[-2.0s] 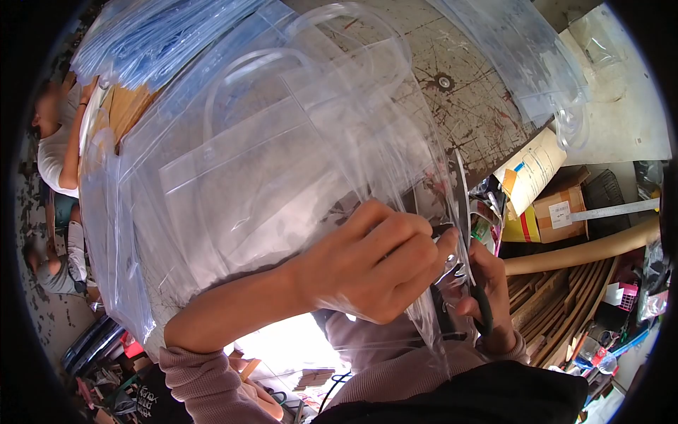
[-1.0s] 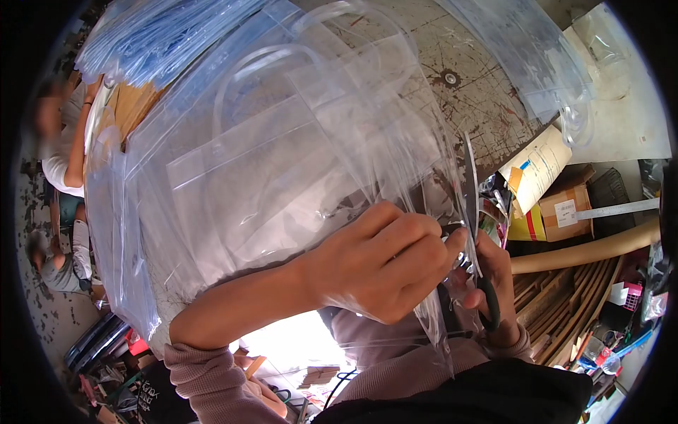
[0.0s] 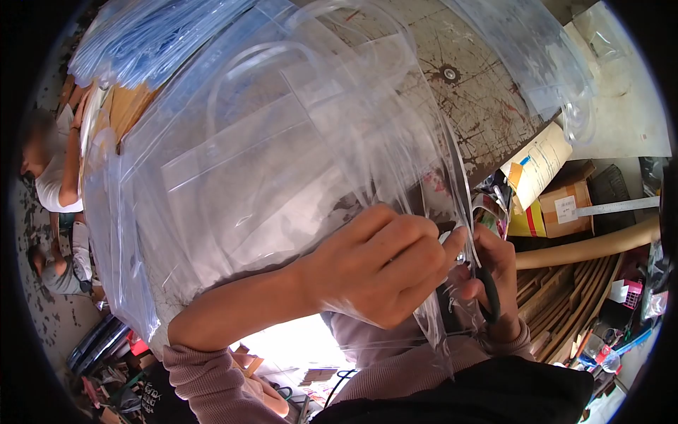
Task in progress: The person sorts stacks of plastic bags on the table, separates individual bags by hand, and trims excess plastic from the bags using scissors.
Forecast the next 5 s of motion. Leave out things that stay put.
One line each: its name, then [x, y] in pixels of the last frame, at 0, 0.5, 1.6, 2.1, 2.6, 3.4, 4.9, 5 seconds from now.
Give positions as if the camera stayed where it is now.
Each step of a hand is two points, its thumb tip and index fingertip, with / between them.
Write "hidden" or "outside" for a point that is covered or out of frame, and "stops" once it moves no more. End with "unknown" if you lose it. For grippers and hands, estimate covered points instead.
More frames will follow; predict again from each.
black-handled scissors: [468, 231] [469, 230] [466, 225] [466, 226] [463, 216] stops
clear plastic bag with handles: [316, 197] [314, 193] [307, 191] [301, 198] [298, 192] [299, 197] [301, 206] [300, 207]
left hand: [409, 272]/[459, 234] [414, 245]/[450, 197] [414, 262]/[457, 221] [410, 272]/[456, 233] [407, 267]/[455, 223] [413, 270]/[456, 240] [420, 272]/[461, 253] [418, 272]/[461, 256]
right hand: [469, 298]/[457, 245] [472, 301]/[453, 249] [456, 305]/[449, 235] [453, 303]/[449, 232] [459, 290]/[443, 225] [455, 301]/[448, 222] stops

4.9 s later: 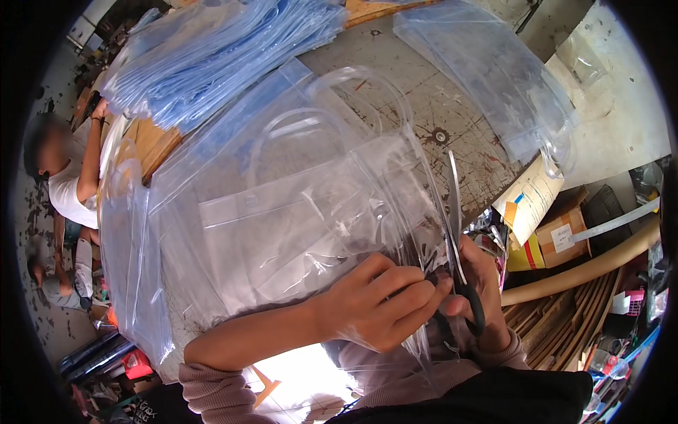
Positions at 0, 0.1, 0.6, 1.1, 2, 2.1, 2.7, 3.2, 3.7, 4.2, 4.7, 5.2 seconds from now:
black-handled scissors: [454, 252] [453, 255] [452, 253] [453, 249] [519, 231] [498, 235] [465, 230] [469, 223] [471, 227] [476, 193] [449, 147] [452, 155]
clear plastic bag with handles: [323, 249] [322, 250] [320, 251] [319, 251] [309, 256] [306, 272] [309, 259] [307, 260] [302, 255] [308, 245] [302, 235] [308, 247]
left hand: [417, 299]/[448, 282] [416, 300]/[449, 284] [419, 301]/[446, 286] [411, 304]/[444, 285] [370, 231]/[373, 216] [381, 234]/[377, 210] [401, 217]/[376, 219] [402, 172]/[388, 196] [342, 180]/[340, 172] [309, 158]/[311, 117] [305, 116]/[291, 134] [381, 162]/[371, 170]
right hand: [449, 313]/[442, 254] [448, 317]/[441, 257] [447, 316]/[440, 262] [455, 310]/[442, 256] [479, 298]/[488, 237] [457, 309]/[470, 248] [429, 280]/[448, 247] [438, 270]/[450, 242] [439, 271]/[451, 243] [471, 254]/[495, 203] [473, 195]/[480, 163] [445, 250]/[472, 192]

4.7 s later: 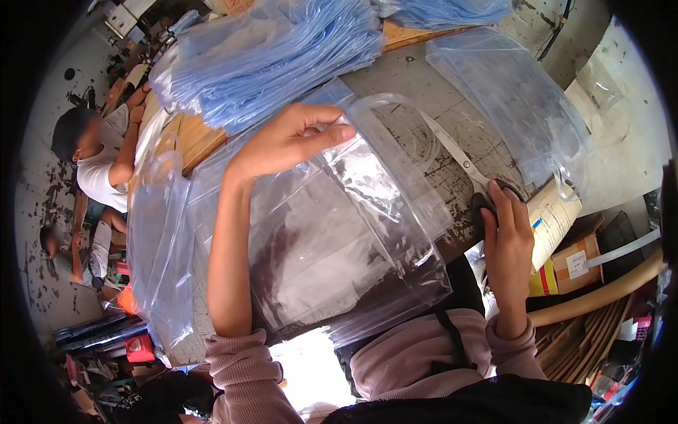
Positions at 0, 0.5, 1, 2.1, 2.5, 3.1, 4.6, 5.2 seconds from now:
clear plastic bag with handles: [339, 233] [349, 239] [436, 239] [321, 213] [327, 215] [367, 216] [379, 205] [373, 210]
left hand: [351, 132]/[337, 146] [413, 175]/[404, 181] [414, 209]/[371, 108] [390, 250]/[400, 204] [385, 247]/[368, 240] [336, 312]/[325, 280] [288, 282]/[311, 282] [321, 264]/[305, 264]
right hand: [489, 211]/[496, 183] [461, 254]/[485, 205] [574, 214]/[567, 229] [437, 243]/[443, 210] [424, 237]/[468, 180] [551, 184]/[568, 182] [451, 281]/[458, 263] [420, 273]/[415, 275]

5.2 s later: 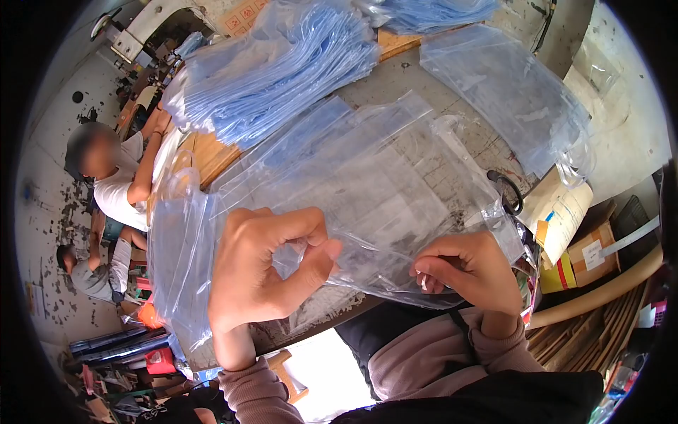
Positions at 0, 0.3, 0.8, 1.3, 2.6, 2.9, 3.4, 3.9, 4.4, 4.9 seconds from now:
clear plastic bag with handles: [371, 207] [367, 215] [364, 216] [343, 230] [315, 234] [312, 241] [302, 248] [306, 262] [307, 258] [315, 246]
left hand: [323, 255]/[309, 255] [302, 251]/[297, 255] [277, 246]/[277, 250] [237, 202]/[254, 185] [210, 168]/[185, 178] [218, 183]/[179, 200] [235, 223]/[176, 242] [300, 386]/[239, 326] [258, 353]/[226, 330] [109, 345]/[122, 299]
right hand: [421, 265]/[417, 267] [417, 272]/[410, 280] [431, 259]/[421, 270] [397, 338]/[381, 312] [476, 188]/[487, 150] [462, 194]/[459, 172] [459, 194]/[456, 173] [456, 206]/[461, 164] [461, 194]/[481, 145] [457, 204]/[479, 138]

